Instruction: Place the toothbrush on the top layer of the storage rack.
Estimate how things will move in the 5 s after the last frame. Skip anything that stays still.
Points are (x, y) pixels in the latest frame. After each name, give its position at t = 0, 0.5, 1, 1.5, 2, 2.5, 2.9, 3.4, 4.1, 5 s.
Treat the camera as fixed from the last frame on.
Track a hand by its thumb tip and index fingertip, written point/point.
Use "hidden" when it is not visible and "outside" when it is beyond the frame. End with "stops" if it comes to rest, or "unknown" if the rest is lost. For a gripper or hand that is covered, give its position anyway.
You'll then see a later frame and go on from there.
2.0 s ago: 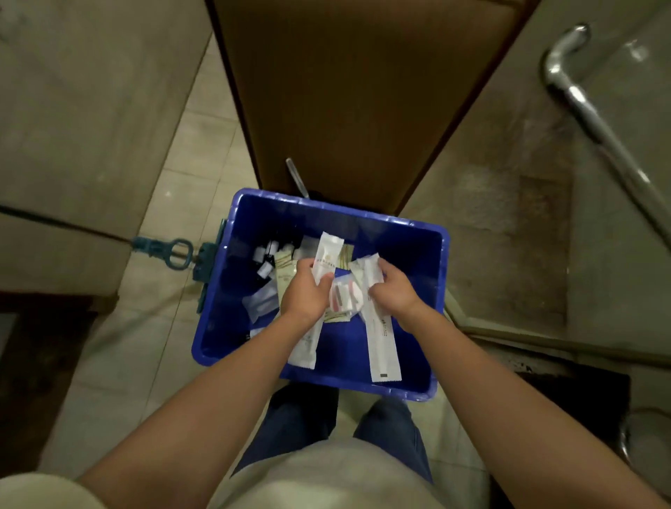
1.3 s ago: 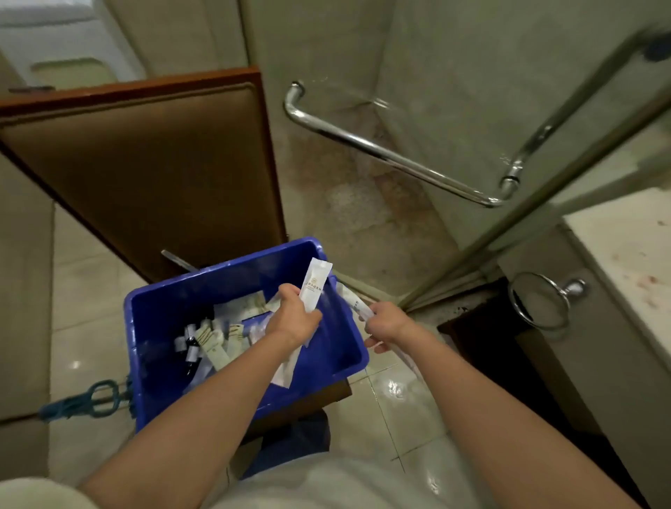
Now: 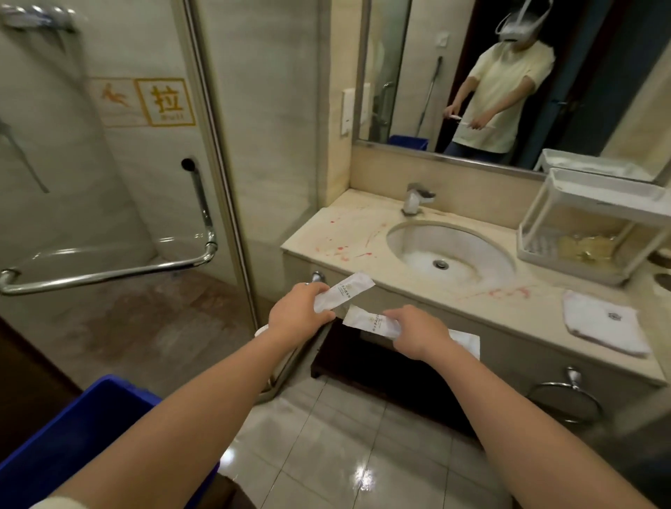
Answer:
white wrapped toothbrush: (320, 302) (406, 262) (481, 211) (519, 180) (568, 167) (587, 165) (591, 171) (616, 193) (608, 205) (620, 209)
white wrapped toothbrush: (411, 332) (494, 304) (548, 255) (582, 217) (629, 199) (638, 196) (618, 201) (623, 205) stops
left hand: (334, 313)/(329, 288) (420, 273)/(415, 250) (487, 219)/(492, 208) (525, 185)/(530, 177) (574, 174)/(577, 164) (595, 171)/(595, 162) (598, 179)/(597, 171) (622, 196)/(623, 186) (599, 196)/(602, 198) (562, 175)/(557, 165)
right hand: (406, 336)/(384, 318) (493, 304)/(471, 286) (537, 254)/(523, 236) (571, 214)/(561, 198) (622, 199)/(607, 184) (633, 195)/(618, 184) (618, 200)/(605, 190) (653, 190)/(640, 188) (634, 200)/(618, 200) (584, 180)/(579, 170)

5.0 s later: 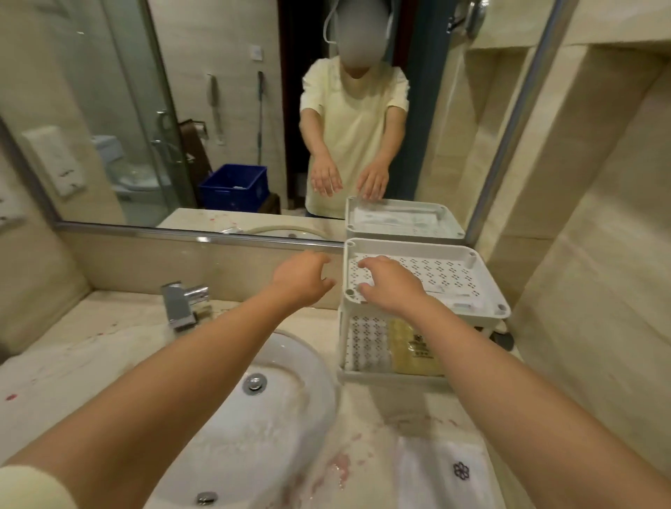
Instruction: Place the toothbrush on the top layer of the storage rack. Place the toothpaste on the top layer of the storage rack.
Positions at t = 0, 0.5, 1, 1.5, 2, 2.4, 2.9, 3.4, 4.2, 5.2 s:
left hand: (335, 276)/(329, 254) (175, 334)/(167, 307) outside outside unknown
right hand: (363, 282)/(358, 259) (210, 329)/(204, 296) (10, 462)/outside outside unknown

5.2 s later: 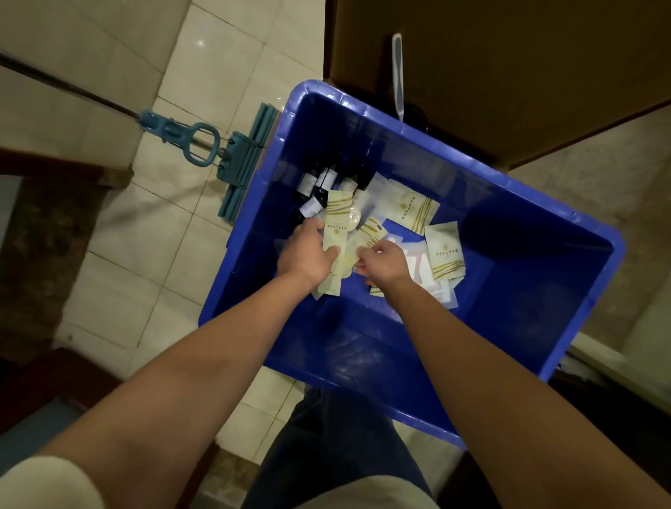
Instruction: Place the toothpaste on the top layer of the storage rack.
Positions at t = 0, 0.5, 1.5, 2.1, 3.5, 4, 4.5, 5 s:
long cream toothpaste packet: (335, 241) (338, 237) (380, 281) (473, 495) outside outside outside outside
long cream toothpaste packet: (359, 248) (350, 253) (453, 362) outside outside outside outside outside
left hand: (337, 247)/(322, 227) (335, 242)/(333, 242) (379, 275)/(384, 268) outside/(479, 488) outside outside outside unknown
right hand: (360, 250)/(363, 255) (349, 260)/(352, 267) (457, 349)/(434, 335) outside outside outside outside outside

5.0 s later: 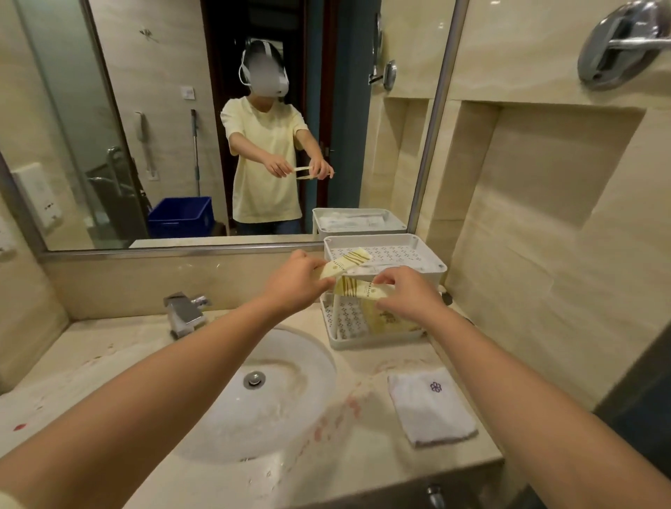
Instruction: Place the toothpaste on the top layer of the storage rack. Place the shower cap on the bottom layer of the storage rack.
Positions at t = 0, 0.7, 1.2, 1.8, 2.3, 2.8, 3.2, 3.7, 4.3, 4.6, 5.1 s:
long cream toothpaste packet: (332, 269) (352, 225) (351, 230) (368, 245) (372, 255) (372, 262) hidden hidden hidden hidden hidden
long cream toothpaste packet: (375, 292) (374, 244) (368, 257) (380, 254) (375, 260) (374, 264) hidden hidden hidden hidden hidden
left hand: (336, 276)/(334, 263) (357, 228)/(348, 219) (355, 234)/(345, 224) (368, 251)/(361, 239) (362, 253)/(365, 252) (361, 259)/(368, 261) (363, 249)/(361, 260) (318, 251)/(313, 241) (190, 363)/(170, 343) outside/(27, 505) outside
right hand: (379, 304)/(371, 282) (374, 249)/(365, 240) (372, 252)/(362, 252) (396, 240)/(394, 237) (384, 251)/(378, 254) (385, 253)/(380, 262) (378, 246)/(373, 253) (335, 249)/(326, 240) (223, 351)/(199, 326) (117, 482)/(74, 458) outside

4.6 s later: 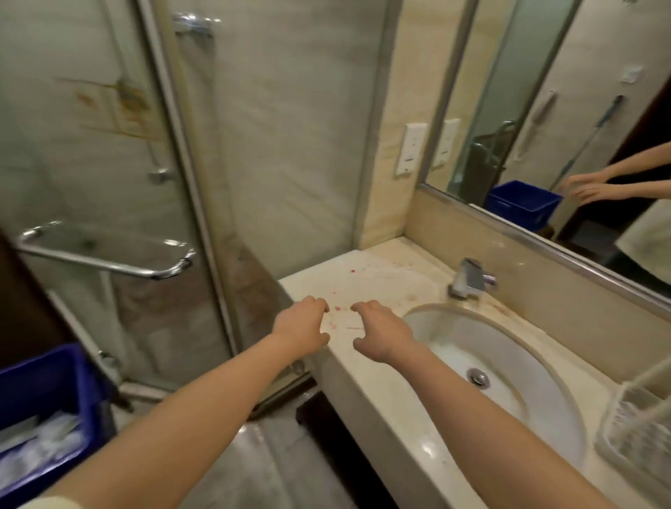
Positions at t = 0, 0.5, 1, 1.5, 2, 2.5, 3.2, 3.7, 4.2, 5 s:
square cream shower cap packet: hidden (3, 445) (3, 445) (3, 445) (3, 445) (3, 445) (8, 446) (11, 454) outside outside
square cream shower cap packet: hidden (60, 431) (60, 431) (60, 431) (60, 431) (60, 431) (56, 435) (52, 442) (12, 425) outside
left hand: (329, 329)/(328, 305) (153, 389)/(148, 356) outside outside outside outside outside/(5, 424) (0, 447)/(7, 439) outside outside
right hand: (359, 336)/(353, 303) (178, 383)/(174, 344) outside outside outside outside (41, 436)/(47, 429) (47, 433)/(39, 433) (4, 415)/outside outside

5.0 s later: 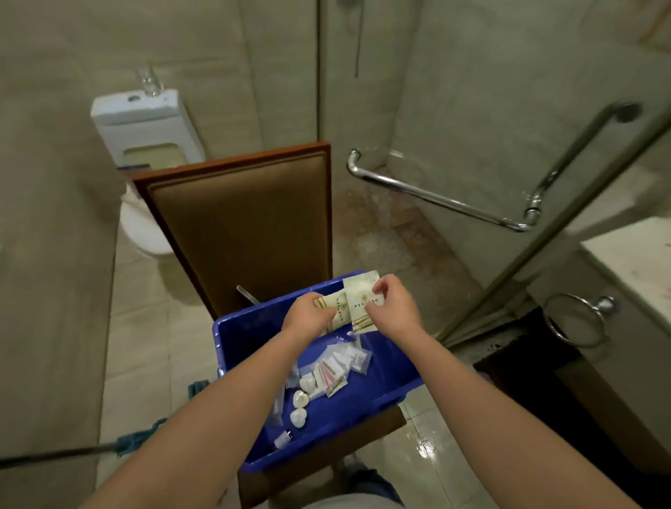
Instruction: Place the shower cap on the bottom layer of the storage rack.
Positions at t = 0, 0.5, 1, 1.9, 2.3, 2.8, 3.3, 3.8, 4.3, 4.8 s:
square cream shower cap packet: (335, 310) (393, 317) (589, 393) outside outside outside outside outside outside outside
square cream shower cap packet: (364, 301) (428, 329) (643, 433) outside outside outside outside outside outside outside
left hand: (332, 308)/(329, 303) (393, 347)/(388, 327) (562, 425)/(581, 406) outside outside outside outside outside outside outside
right hand: (370, 302)/(374, 289) (434, 335)/(446, 324) (647, 449)/outside outside outside outside outside outside outside outside

